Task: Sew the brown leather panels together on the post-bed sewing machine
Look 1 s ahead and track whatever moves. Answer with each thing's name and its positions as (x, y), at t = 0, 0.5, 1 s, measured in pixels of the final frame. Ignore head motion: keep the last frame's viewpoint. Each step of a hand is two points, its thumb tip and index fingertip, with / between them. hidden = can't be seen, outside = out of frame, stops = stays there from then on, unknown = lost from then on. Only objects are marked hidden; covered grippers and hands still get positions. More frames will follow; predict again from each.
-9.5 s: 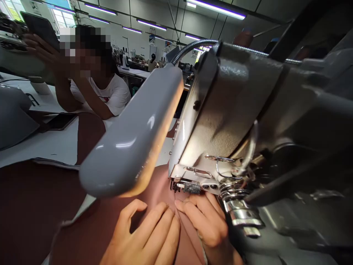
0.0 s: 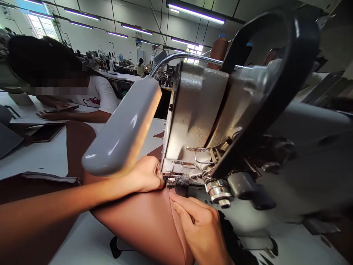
brown leather panel assembly: (146, 217) (141, 200) (144, 203)
right hand: (181, 202)/(169, 195) (183, 238)/(169, 214) (190, 240)/(172, 219)

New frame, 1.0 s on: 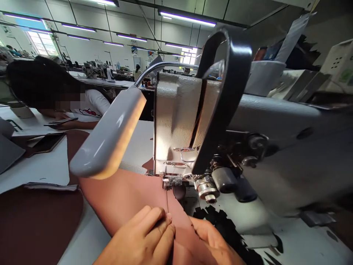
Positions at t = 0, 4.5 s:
brown leather panel assembly: (141, 206) (155, 223)
left hand: (160, 230)/(172, 228) (134, 225)/(165, 200)
right hand: (187, 240)/(171, 220) (165, 198)/(165, 215)

